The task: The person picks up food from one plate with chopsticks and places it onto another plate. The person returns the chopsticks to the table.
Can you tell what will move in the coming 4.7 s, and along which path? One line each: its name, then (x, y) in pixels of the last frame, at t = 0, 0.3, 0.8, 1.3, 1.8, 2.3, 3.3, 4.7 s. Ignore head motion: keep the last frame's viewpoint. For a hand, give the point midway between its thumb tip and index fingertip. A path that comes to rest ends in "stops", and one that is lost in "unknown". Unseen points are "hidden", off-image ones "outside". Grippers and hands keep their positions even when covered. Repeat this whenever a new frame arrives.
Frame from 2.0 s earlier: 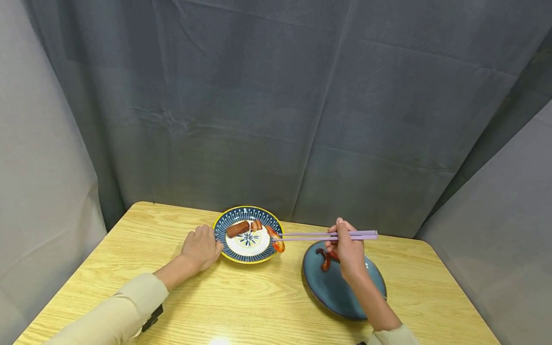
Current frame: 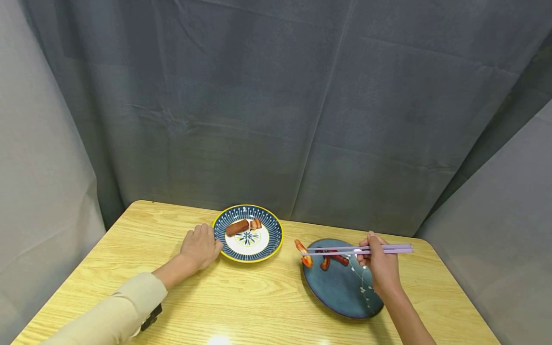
pair of purple chopsticks: (358, 250) (360, 254) (365, 257) (368, 259) (369, 260) (371, 262) (375, 265) (374, 261)
orange shrimp: (304, 254) (307, 259) (312, 264) (315, 267) (316, 269) (318, 271) (323, 275) (325, 277)
right hand: (370, 238) (372, 241) (377, 243) (379, 246) (380, 247) (381, 247) (386, 250) (384, 245)

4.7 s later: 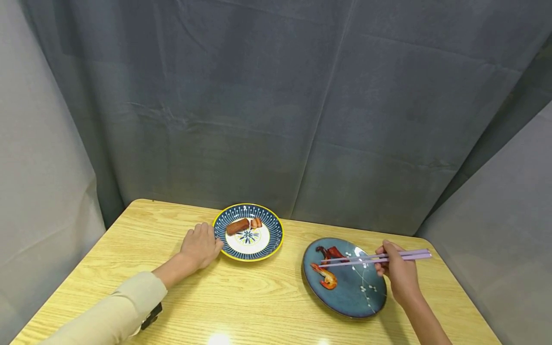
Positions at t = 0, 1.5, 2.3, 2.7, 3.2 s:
pair of purple chopsticks: (375, 260) (333, 233) (310, 230) (301, 227) hidden
right hand: (385, 244) (342, 221) (320, 218) (312, 216) unknown

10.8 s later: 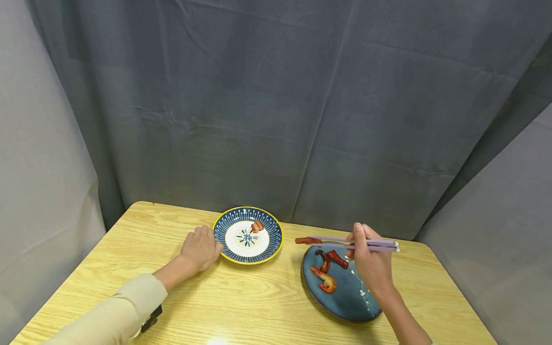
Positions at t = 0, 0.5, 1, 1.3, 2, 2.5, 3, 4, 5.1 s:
pair of purple chopsticks: (353, 244) (363, 248) (372, 253) (379, 258) (386, 264) (389, 268) (388, 270) stops
brown sausage: (308, 241) (319, 244) (328, 249) (333, 254) (342, 261) (345, 267) (346, 272) (346, 272) (346, 276)
right hand: (357, 232) (368, 236) (376, 240) (383, 244) (391, 250) (393, 253) (392, 255) stops

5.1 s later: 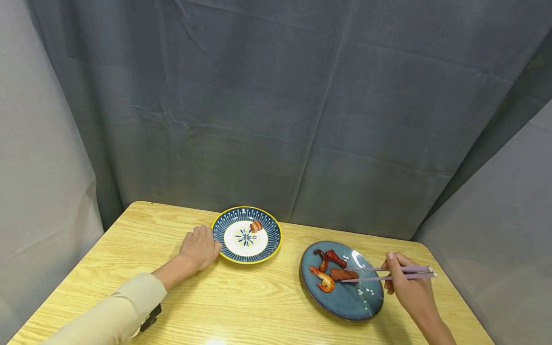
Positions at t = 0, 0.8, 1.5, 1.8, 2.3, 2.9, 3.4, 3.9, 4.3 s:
pair of purple chopsticks: (387, 274) (387, 270) (360, 251) (351, 242) (336, 235) (317, 229) (308, 227) (299, 226) (294, 221)
right hand: (390, 258) (387, 254) (363, 240) (352, 234) (338, 227) (322, 221) (311, 220) (302, 217) (297, 213)

